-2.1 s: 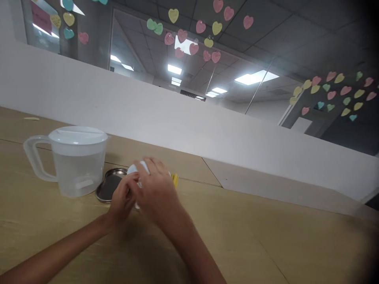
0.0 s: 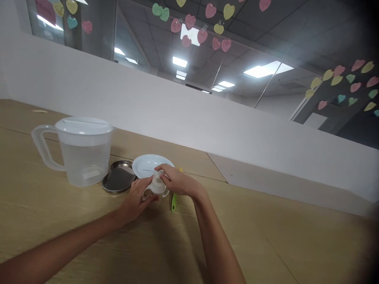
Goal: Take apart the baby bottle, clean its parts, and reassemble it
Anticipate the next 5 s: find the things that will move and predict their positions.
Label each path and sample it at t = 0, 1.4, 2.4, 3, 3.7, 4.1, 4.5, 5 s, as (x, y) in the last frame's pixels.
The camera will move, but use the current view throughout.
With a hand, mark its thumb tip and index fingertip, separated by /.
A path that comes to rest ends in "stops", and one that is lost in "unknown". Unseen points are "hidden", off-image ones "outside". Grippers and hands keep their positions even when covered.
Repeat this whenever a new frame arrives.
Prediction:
clear bottle cap: (158, 177) (162, 178) (160, 172) (159, 169) (151, 171) stops
white screw collar ring: (158, 185) (160, 186) (160, 186) (164, 183) (163, 184) (162, 184) (164, 183) (167, 174)
clear nipple with straw: hidden hidden hidden (166, 177) (165, 177) (165, 178) (165, 179) (169, 168)
right hand: (162, 175)/(155, 170) (181, 184)/(179, 192) unknown

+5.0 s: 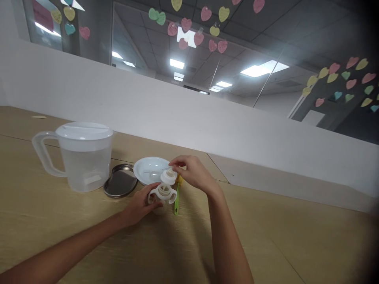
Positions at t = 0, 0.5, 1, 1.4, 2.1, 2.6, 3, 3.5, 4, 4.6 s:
white screw collar ring: (169, 177) (175, 157) (167, 164) (158, 171) (181, 167) (177, 167) (174, 168) (172, 169) (171, 169) (145, 176)
clear nipple with straw: (171, 170) (178, 154) (170, 162) (162, 168) (184, 165) (180, 165) (178, 165) (177, 167) (175, 167) (154, 172)
left hand: (162, 202)/(161, 185) (161, 202)/(161, 184) (153, 194)/(158, 181) (150, 187)/(156, 178) (154, 191)/(158, 181) (148, 180)/(153, 173) (149, 179)/(153, 176) (149, 181)/(154, 177) (148, 180)/(151, 174) (150, 182)/(148, 170)
right hand: (176, 167)/(169, 167) (183, 150)/(181, 147) (174, 159)/(171, 158) (166, 166)/(163, 166) (189, 161)/(186, 162) (185, 161)/(182, 162) (183, 161)/(180, 163) (180, 162)/(178, 163) (179, 162)/(176, 163) (154, 177)/(153, 172)

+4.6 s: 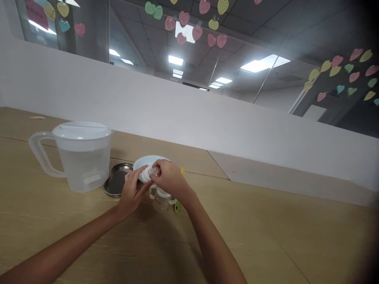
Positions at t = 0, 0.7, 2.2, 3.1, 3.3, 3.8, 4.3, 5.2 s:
clear nipple with straw: (153, 170) (161, 165) (150, 168) stops
yellow sponge brush with green handle: (177, 204) (177, 204) (177, 204) (180, 188) (181, 186) (186, 185) stops
left hand: (150, 181)/(148, 168) (147, 179)/(146, 169) (159, 194)/(160, 177) (162, 199)/(161, 183) stops
right hand: (154, 175)/(153, 170) (161, 161)/(161, 163) (185, 171)/(182, 169) (171, 197)/(177, 193) (178, 198)/(180, 191) (186, 189)/(184, 186) stops

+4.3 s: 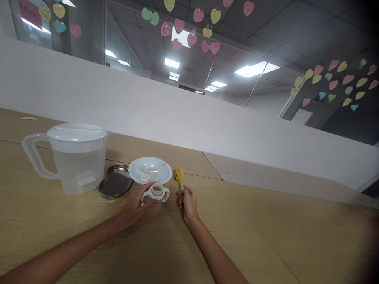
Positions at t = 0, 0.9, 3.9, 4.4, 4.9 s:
yellow sponge brush with green handle: (181, 185) (179, 184) (182, 174) stops

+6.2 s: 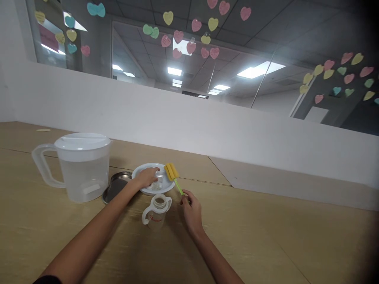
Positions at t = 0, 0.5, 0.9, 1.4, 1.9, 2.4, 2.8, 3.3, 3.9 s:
clear nipple with straw: hidden hidden (157, 166) (166, 157) (165, 162) (164, 162) (163, 153) (149, 150) (126, 176)
yellow sponge brush with green handle: (176, 183) (177, 182) (177, 182) (184, 176) (177, 180) (175, 181) (172, 182) (174, 181) (176, 180)
left hand: (156, 178)/(159, 170) (157, 175)/(158, 166) (152, 167)/(159, 157) (165, 160)/(163, 156) (162, 159)/(162, 153) (161, 162)/(164, 154) (162, 156)/(161, 149) (150, 152)/(145, 137) (123, 175)/(126, 165)

